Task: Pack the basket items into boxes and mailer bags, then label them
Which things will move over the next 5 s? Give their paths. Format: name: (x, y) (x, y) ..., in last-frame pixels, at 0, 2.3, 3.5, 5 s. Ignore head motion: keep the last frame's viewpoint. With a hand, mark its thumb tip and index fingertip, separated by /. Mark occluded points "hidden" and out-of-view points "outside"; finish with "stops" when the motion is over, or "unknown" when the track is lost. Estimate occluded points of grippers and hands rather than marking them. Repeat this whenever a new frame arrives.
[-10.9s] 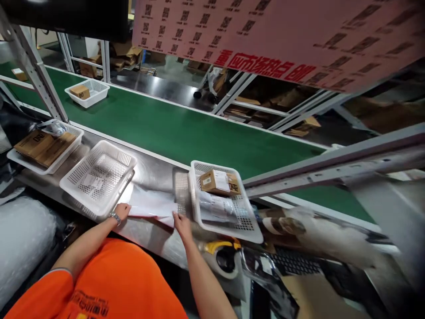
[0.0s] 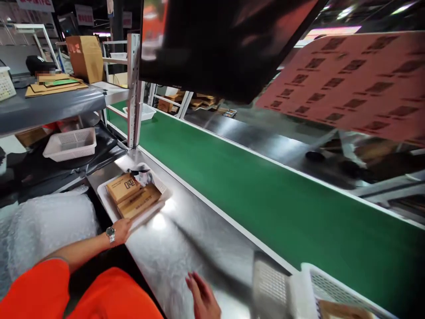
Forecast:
white perforated plastic basket: (133, 197) (132, 177) stops
large white mailer bag: hidden (180, 246) (182, 260) (194, 254)
long brown cardboard box: (140, 203) (140, 203) (140, 203) (163, 179)
left hand: (128, 234)/(133, 230) (150, 236)/(148, 232) (171, 233)/(174, 228) (154, 184)/(150, 169)

